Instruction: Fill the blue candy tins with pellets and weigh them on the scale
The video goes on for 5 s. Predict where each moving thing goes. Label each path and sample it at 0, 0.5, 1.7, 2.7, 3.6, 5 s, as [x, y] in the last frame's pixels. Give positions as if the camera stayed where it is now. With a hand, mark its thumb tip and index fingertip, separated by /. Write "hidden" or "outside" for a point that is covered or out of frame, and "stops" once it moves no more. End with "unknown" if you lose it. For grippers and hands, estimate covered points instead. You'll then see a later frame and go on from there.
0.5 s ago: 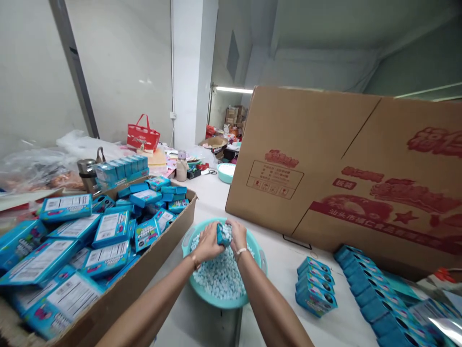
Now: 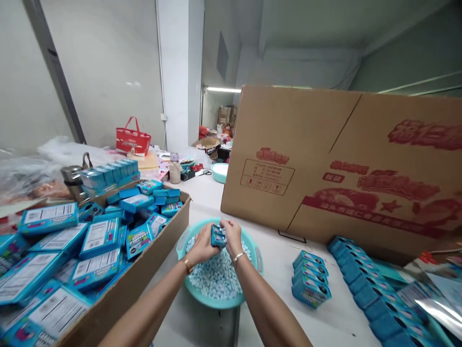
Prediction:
blue candy tin: [219, 232] [215, 237] [259, 318] [266, 325] [266, 325] [334, 302]
blue candy tin: [218, 240] [214, 247] [252, 337] [181, 324] stops
left hand: [218, 246]/[218, 225] [220, 255]/[216, 229] outside/[256, 318] [188, 333]/[180, 311] outside/[212, 316] [329, 306]/[327, 277]
right hand: [222, 218]/[222, 223] [223, 223]/[218, 225] [228, 250]/[226, 251] [226, 255]/[226, 253] [260, 232]/[263, 236] outside

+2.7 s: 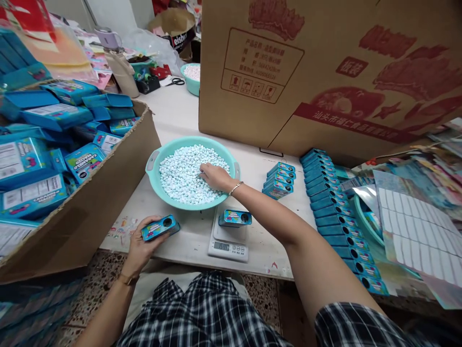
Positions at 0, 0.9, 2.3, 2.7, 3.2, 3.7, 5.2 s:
blue candy tin: [235, 218] [235, 218] [286, 197] [281, 197] stops
blue candy tin: [160, 228] [162, 229] [162, 229] [162, 229] [203, 235] [236, 219] [236, 219]
left hand: [168, 232]/[160, 221] [193, 244]/[185, 222] [288, 200]/[294, 181] [173, 227]/[147, 205] [200, 240]/[202, 226] [207, 227]/[197, 201] [219, 228]/[219, 211]
right hand: [201, 175]/[201, 173] [237, 148]/[240, 152] [326, 240]/[315, 240] [268, 195]/[262, 203] [197, 176]/[198, 175] [208, 147]/[210, 157] [244, 219]/[241, 217]

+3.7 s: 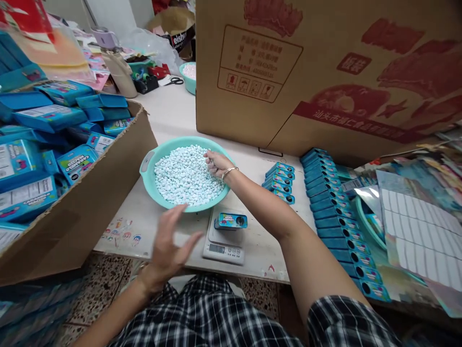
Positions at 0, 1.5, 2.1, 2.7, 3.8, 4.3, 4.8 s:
blue candy tin: [231, 222] [231, 222] [231, 222] [231, 222] [231, 222] [233, 222] [282, 208]
left hand: [199, 230]/[189, 204] [212, 232]/[213, 215] [207, 231]/[207, 214] [206, 233]/[206, 217] [204, 234]/[206, 218] [229, 233]/[235, 208] [282, 214]/[288, 201]
right hand: [204, 148]/[205, 158] [238, 223]/[236, 220] [259, 215]/[259, 222] [241, 223]/[242, 222] [246, 217]/[247, 225] [307, 226]/[301, 231] [320, 247]/[315, 249]

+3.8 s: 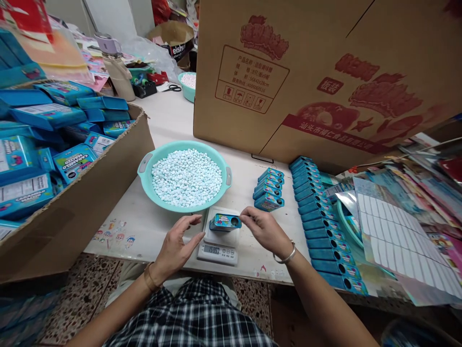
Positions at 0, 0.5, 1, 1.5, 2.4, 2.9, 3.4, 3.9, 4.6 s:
blue candy tin: [225, 223] [228, 221] [274, 210] hidden hidden [270, 210] stops
blue candy tin: hidden hidden hidden hidden outside [127, 216] [179, 230] [159, 204] [174, 177]
blue candy tin: hidden hidden hidden hidden [21, 84] [187, 171] [202, 218] [144, 181] [177, 171]
left hand: [201, 233]/[203, 217] [225, 231]/[231, 207] [273, 214]/[278, 202] [92, 189]/[39, 143] outside [133, 226]/[127, 207] [172, 230]/[173, 206] [171, 211]/[126, 192] [172, 181]/[176, 152]
right hand: [241, 215]/[241, 223] [295, 224]/[290, 229] [307, 244]/[303, 247] [216, 183]/[215, 187] [13, 93]/[24, 90] [192, 162]/[179, 168] [201, 204]/[186, 214] [164, 201]/[158, 184] [178, 153]/[179, 155]

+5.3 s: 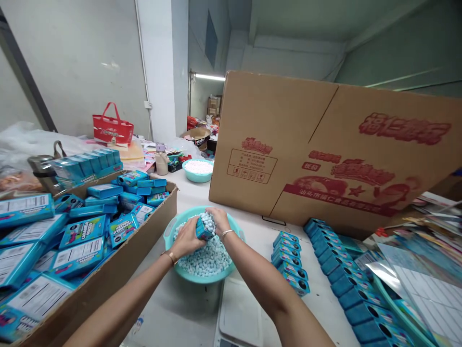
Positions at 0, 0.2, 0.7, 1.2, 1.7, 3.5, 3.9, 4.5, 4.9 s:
blue candy tin: [201, 229] [197, 225] [195, 231] [193, 236] [202, 240] [201, 224] [199, 231] [199, 229] [188, 239]
blue candy tin: [207, 227] [203, 222] [201, 227] [199, 231] [206, 233] [207, 221] [204, 227] [202, 220] [191, 225]
right hand: [207, 208]/[208, 211] [205, 208]/[206, 210] [203, 212]/[204, 214] [215, 220]/[212, 219] [212, 218]/[209, 220] [205, 210]/[203, 212] [204, 210]/[203, 211] [208, 208]/[207, 210] [214, 225]/[213, 225]

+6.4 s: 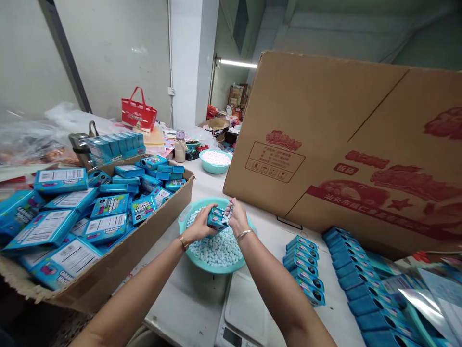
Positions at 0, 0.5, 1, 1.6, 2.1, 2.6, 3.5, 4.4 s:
blue candy tin: [216, 235] [213, 239] [258, 301] [228, 305] [189, 279] stops
blue candy tin: [221, 224] [221, 227] [259, 283] [252, 287] [252, 287] [252, 287] [256, 288] [260, 288]
right hand: [234, 197]/[232, 200] [245, 205]/[245, 208] [259, 216]/[259, 219] [263, 225]/[263, 227] [268, 228]/[267, 230] [286, 245]/[283, 247] [284, 261]/[278, 262] [305, 269]/[297, 271]

